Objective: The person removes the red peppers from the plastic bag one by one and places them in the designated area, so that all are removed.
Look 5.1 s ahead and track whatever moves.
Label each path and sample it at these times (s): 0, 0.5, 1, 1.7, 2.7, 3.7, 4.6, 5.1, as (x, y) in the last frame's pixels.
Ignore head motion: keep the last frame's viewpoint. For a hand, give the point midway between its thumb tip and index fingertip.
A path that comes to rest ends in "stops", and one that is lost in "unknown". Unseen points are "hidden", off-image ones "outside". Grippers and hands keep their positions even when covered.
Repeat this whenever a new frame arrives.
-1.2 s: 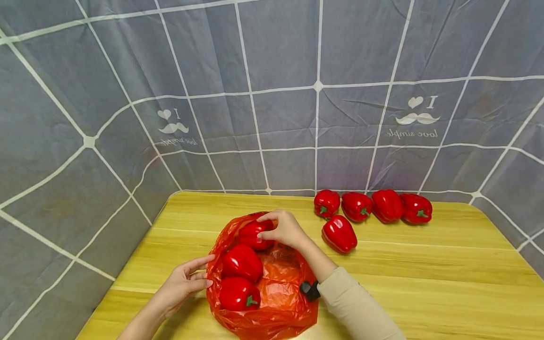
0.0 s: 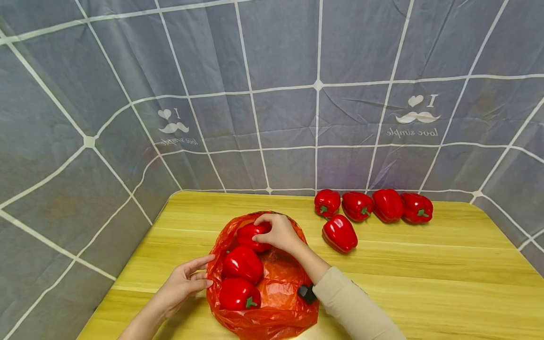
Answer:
red bell pepper: (254, 237) (255, 238) (257, 238) (259, 236) (263, 234) (280, 235) (303, 232) (316, 230)
right hand: (251, 233) (250, 233) (251, 233) (254, 229) (259, 227) (280, 227) (307, 224) (319, 221)

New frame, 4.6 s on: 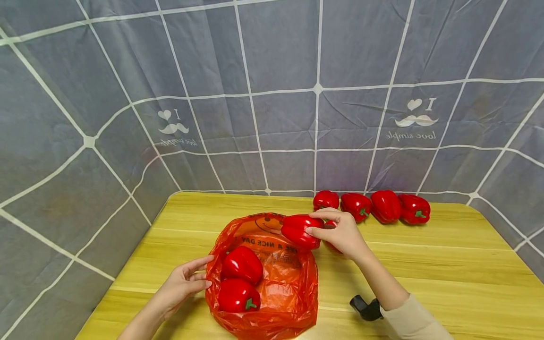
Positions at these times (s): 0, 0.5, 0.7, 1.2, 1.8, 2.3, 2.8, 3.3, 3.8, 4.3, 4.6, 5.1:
red bell pepper: (302, 231) (314, 229) (319, 228) (334, 228) (349, 227) (362, 230) (370, 231) (372, 232) (372, 234) stops
right hand: (305, 223) (318, 221) (323, 220) (338, 220) (356, 219) (370, 222) (378, 222) (380, 225) (379, 227) (378, 227) (376, 225) (375, 223)

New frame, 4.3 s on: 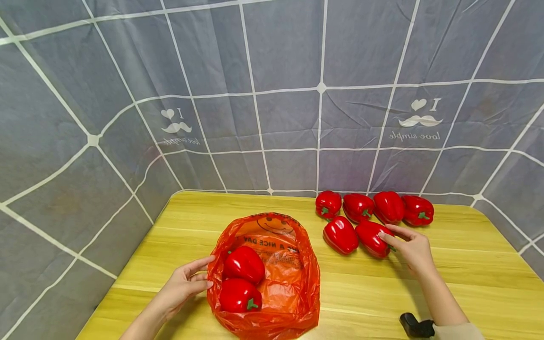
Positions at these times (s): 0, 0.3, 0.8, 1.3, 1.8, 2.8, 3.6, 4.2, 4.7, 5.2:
right hand: (381, 229) (379, 227) (378, 225) (379, 224) (379, 224) (385, 221) (371, 220) (351, 218) (326, 218) (299, 223)

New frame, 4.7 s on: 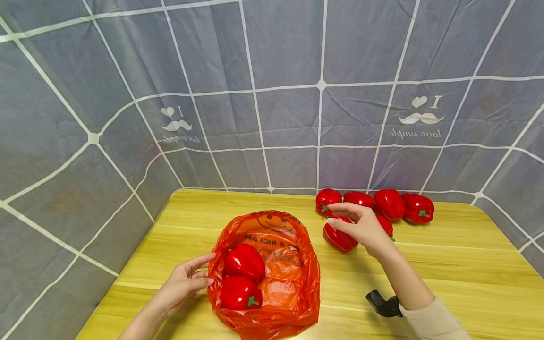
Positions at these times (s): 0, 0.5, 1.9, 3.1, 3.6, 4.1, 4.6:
right hand: (326, 215) (299, 221) (245, 244) (235, 261) (235, 262) (236, 261) (239, 255)

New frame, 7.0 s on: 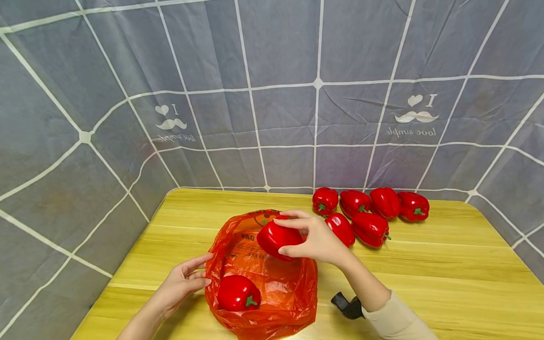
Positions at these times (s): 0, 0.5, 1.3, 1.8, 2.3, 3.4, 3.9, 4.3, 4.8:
red bell pepper: (280, 239) (292, 235) (315, 231) (335, 229) (353, 227) (390, 227) (408, 230) (414, 232) (416, 238)
right hand: (274, 236) (287, 232) (311, 227) (332, 222) (349, 219) (385, 222) (404, 223) (413, 224) (413, 230)

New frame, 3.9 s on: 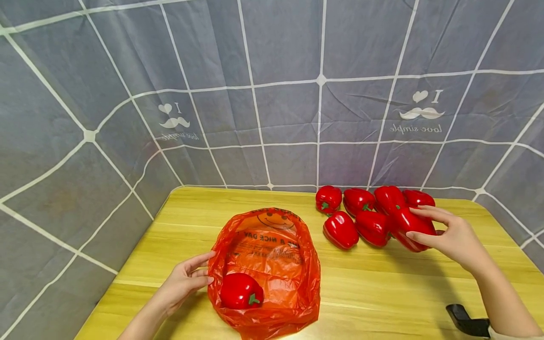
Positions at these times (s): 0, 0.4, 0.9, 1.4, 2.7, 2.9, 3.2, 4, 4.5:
red bell pepper: (412, 229) (418, 231) (420, 237) (416, 240) (412, 235) stops
right hand: (408, 222) (417, 223) (418, 230) (413, 231) (413, 227) (414, 226) (413, 223) (374, 226) (346, 234)

